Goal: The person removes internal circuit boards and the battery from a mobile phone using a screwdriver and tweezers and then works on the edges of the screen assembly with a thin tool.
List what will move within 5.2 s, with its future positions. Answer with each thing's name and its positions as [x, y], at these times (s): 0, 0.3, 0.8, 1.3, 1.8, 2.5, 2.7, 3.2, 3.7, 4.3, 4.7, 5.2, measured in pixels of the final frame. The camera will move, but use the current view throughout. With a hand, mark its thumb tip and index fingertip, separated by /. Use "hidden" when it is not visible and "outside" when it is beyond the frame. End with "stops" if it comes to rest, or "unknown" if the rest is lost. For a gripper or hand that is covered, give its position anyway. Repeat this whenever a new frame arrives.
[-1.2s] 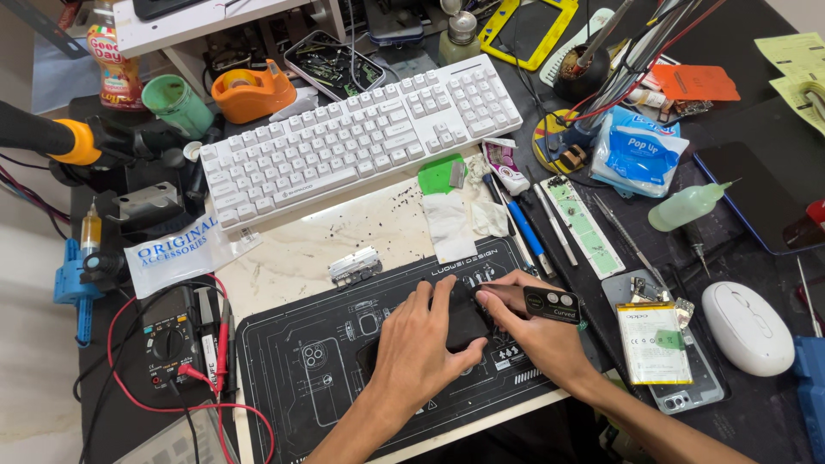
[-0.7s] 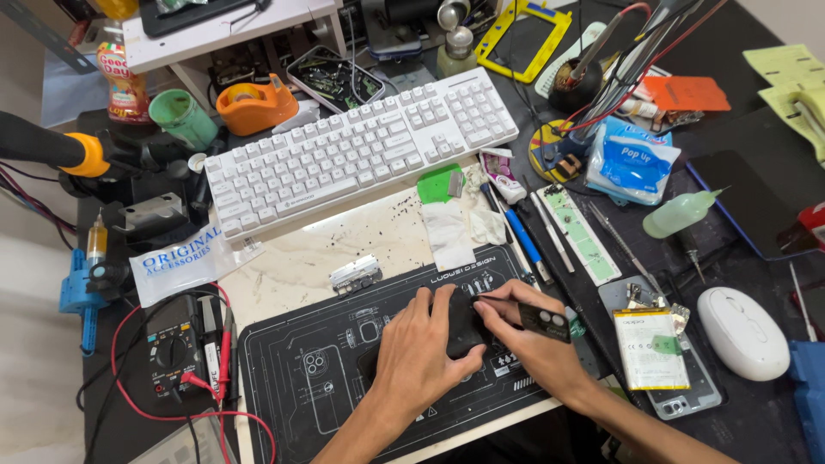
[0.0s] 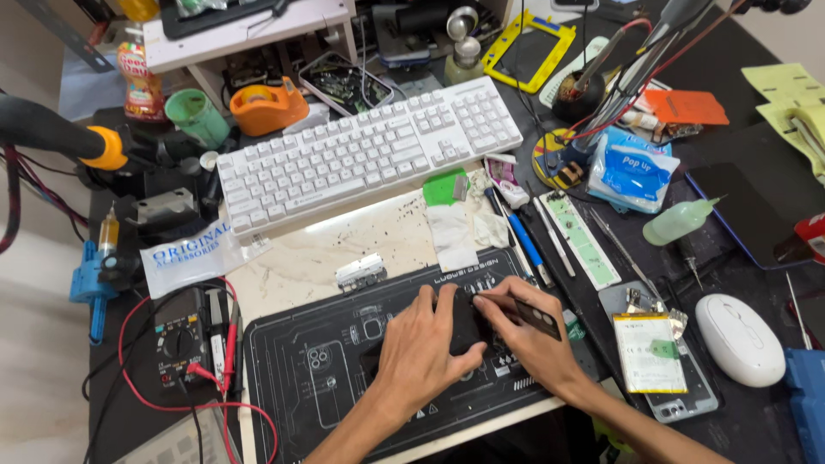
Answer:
black phone screen assembly: [451, 329] [454, 328] [463, 326] [451, 311] [423, 305] [426, 316] [427, 314] [430, 313] [422, 305] [453, 295] [444, 326] [430, 350]
thin metal pry tool with black label: [526, 313] [525, 314] [550, 304] [578, 303] [563, 308] stops
left hand: [479, 353]/[449, 292] [479, 348]/[447, 290] [490, 354]/[464, 292] [483, 330]/[440, 262] [449, 302]/[429, 273] [399, 303]/[410, 290] [399, 296]/[406, 289] [419, 302]/[413, 305] [420, 302]/[404, 280] [445, 299]/[432, 235] [432, 314]/[445, 287] [461, 366]/[476, 350]
right hand: [480, 305]/[484, 308] [478, 304]/[479, 304] [494, 300]/[497, 306] [517, 288]/[520, 292] [504, 295]/[505, 292] stops

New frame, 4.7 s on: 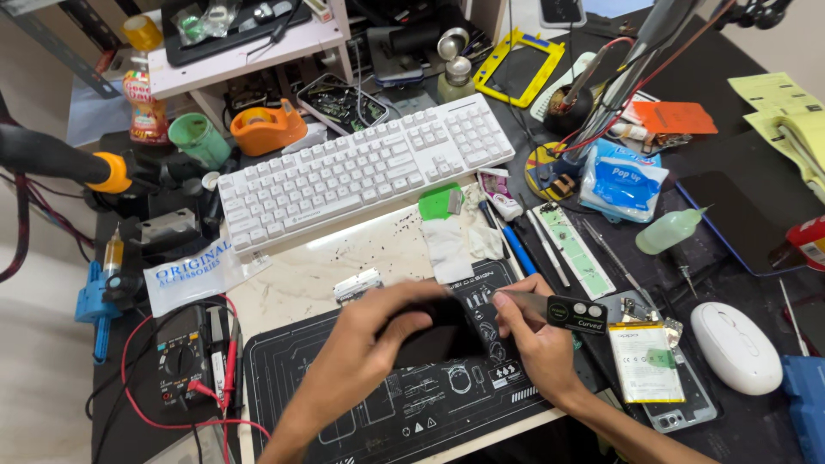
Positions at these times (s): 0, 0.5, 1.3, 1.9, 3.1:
black phone screen assembly: [436, 331] [425, 355] [416, 356] [424, 349] [431, 332]
thin metal pry tool with black label: [559, 311] [559, 310] [558, 309] [538, 315] [541, 332]
left hand: [424, 320]/[436, 293] [456, 371]/[470, 355] [467, 370]/[455, 332] [469, 398]/[409, 307] [475, 384]/[422, 294]
right hand: [497, 299]/[500, 297] [499, 296]/[502, 297] [496, 297]/[498, 296] [481, 312]/[481, 310] [487, 342]/[492, 340]

